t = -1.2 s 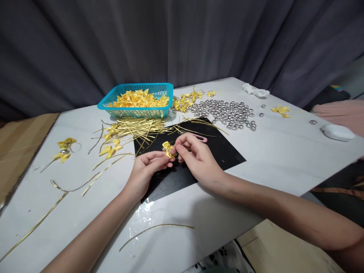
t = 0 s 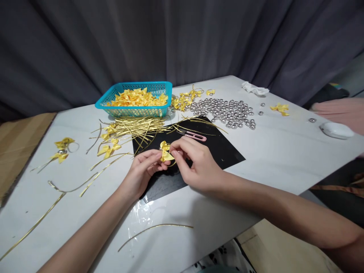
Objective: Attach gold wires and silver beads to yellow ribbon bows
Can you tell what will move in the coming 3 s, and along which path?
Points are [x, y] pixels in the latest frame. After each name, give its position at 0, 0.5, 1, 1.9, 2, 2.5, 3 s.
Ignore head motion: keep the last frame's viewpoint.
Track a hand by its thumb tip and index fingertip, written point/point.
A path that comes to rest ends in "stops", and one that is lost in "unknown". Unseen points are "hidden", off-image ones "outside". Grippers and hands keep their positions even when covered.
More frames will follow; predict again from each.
yellow ribbon bow with gold wire and silver bead: [166, 152] [166, 153] [165, 155] [164, 157] [165, 158] [163, 158] [163, 161]
left hand: [165, 154]/[167, 155] [164, 156]/[163, 157] [164, 157]/[164, 157] [165, 159]/[163, 163] [167, 160]/[164, 164] [164, 161]/[159, 166] [165, 166]/[164, 165]
right hand: [175, 151]/[171, 157] [174, 154]/[169, 159] [173, 157]/[167, 160] [172, 160]/[166, 162] [172, 160]/[166, 162] [172, 163]/[169, 164] [172, 164]/[165, 166]

